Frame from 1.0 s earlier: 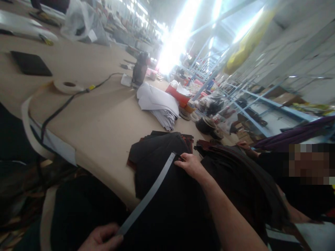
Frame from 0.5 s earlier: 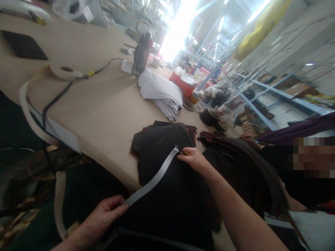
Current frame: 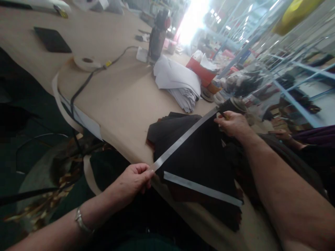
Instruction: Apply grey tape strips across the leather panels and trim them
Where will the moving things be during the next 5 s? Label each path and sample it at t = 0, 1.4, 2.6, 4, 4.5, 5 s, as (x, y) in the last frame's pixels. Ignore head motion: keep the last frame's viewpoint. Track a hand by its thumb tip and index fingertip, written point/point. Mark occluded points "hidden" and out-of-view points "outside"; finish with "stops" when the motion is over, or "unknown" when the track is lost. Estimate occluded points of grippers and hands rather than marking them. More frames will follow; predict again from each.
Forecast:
black leather panel: (199, 160) (199, 160) (199, 160) (227, 167) outside outside
grey tape strip: (184, 137) (180, 141) (176, 139) (197, 131) (318, 211) hidden
grey tape strip: hidden hidden (166, 167) hidden hidden (191, 176)
small metal snips: (222, 113) (162, 162) (204, 117) (259, 153) outside (333, 241)
left hand: (159, 171)/(154, 180) (157, 167)/(149, 179) (159, 168)/(161, 173) unknown
right hand: (215, 119)/(218, 119) (165, 169)/(160, 156) (203, 115)/(198, 111) (244, 163)/(248, 155) outside (310, 231)/(302, 228)

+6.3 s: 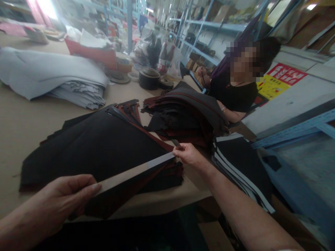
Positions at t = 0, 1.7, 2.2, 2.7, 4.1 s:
grey tape strip: (137, 171) (119, 191) (155, 170) (151, 167) (143, 172)
small metal snips: (177, 144) (169, 151) stops
right hand: (173, 152)/(175, 154) (164, 158)/(167, 159) (163, 158)/(167, 159) stops

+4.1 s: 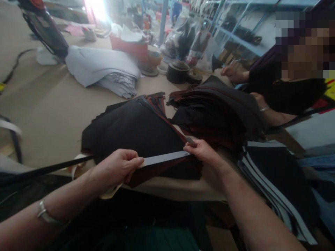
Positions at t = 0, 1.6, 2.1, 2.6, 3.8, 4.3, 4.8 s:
grey tape strip: (165, 158) (149, 168) (148, 167) (146, 169) (129, 172) (99, 186) (99, 186)
small metal snips: (191, 142) (191, 144) (119, 180) (116, 165) (114, 181) (112, 188) (91, 177)
tan backing paper strip: (111, 190) (3, 193) (7, 192) (25, 189) (49, 185) (53, 182) outside
left hand: (148, 160)/(136, 170) (66, 191)/(53, 204) (68, 191)/(57, 204) (80, 212)/(80, 202) (101, 188)/(101, 199) (89, 207)/(95, 185) outside
right hand: (183, 148)/(186, 150) (184, 151)/(188, 151) (120, 178)/(120, 181) (115, 173)/(117, 176) (119, 184)/(118, 189) (110, 193)/(114, 198) (81, 189)/(88, 191)

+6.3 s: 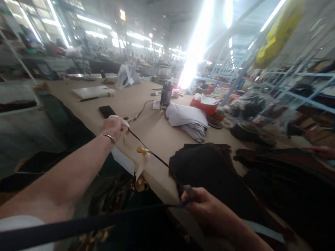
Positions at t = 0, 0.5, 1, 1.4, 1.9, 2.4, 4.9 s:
small metal snips: (188, 192) outside (245, 181) (204, 189) (211, 172) (131, 126) hidden
long black cable: (154, 155) (234, 162) (201, 187) (175, 189) (178, 173) (113, 123) (161, 121)
tan backing paper strip: (142, 153) (159, 146) (176, 138) (176, 137) hidden hidden hidden
right hand: (179, 206)/(182, 206) (307, 157)/(311, 157) (229, 178)/(228, 180) (197, 187)/(195, 190) (209, 173)/(208, 179) (128, 137)/(125, 132) (164, 96)/(170, 93)

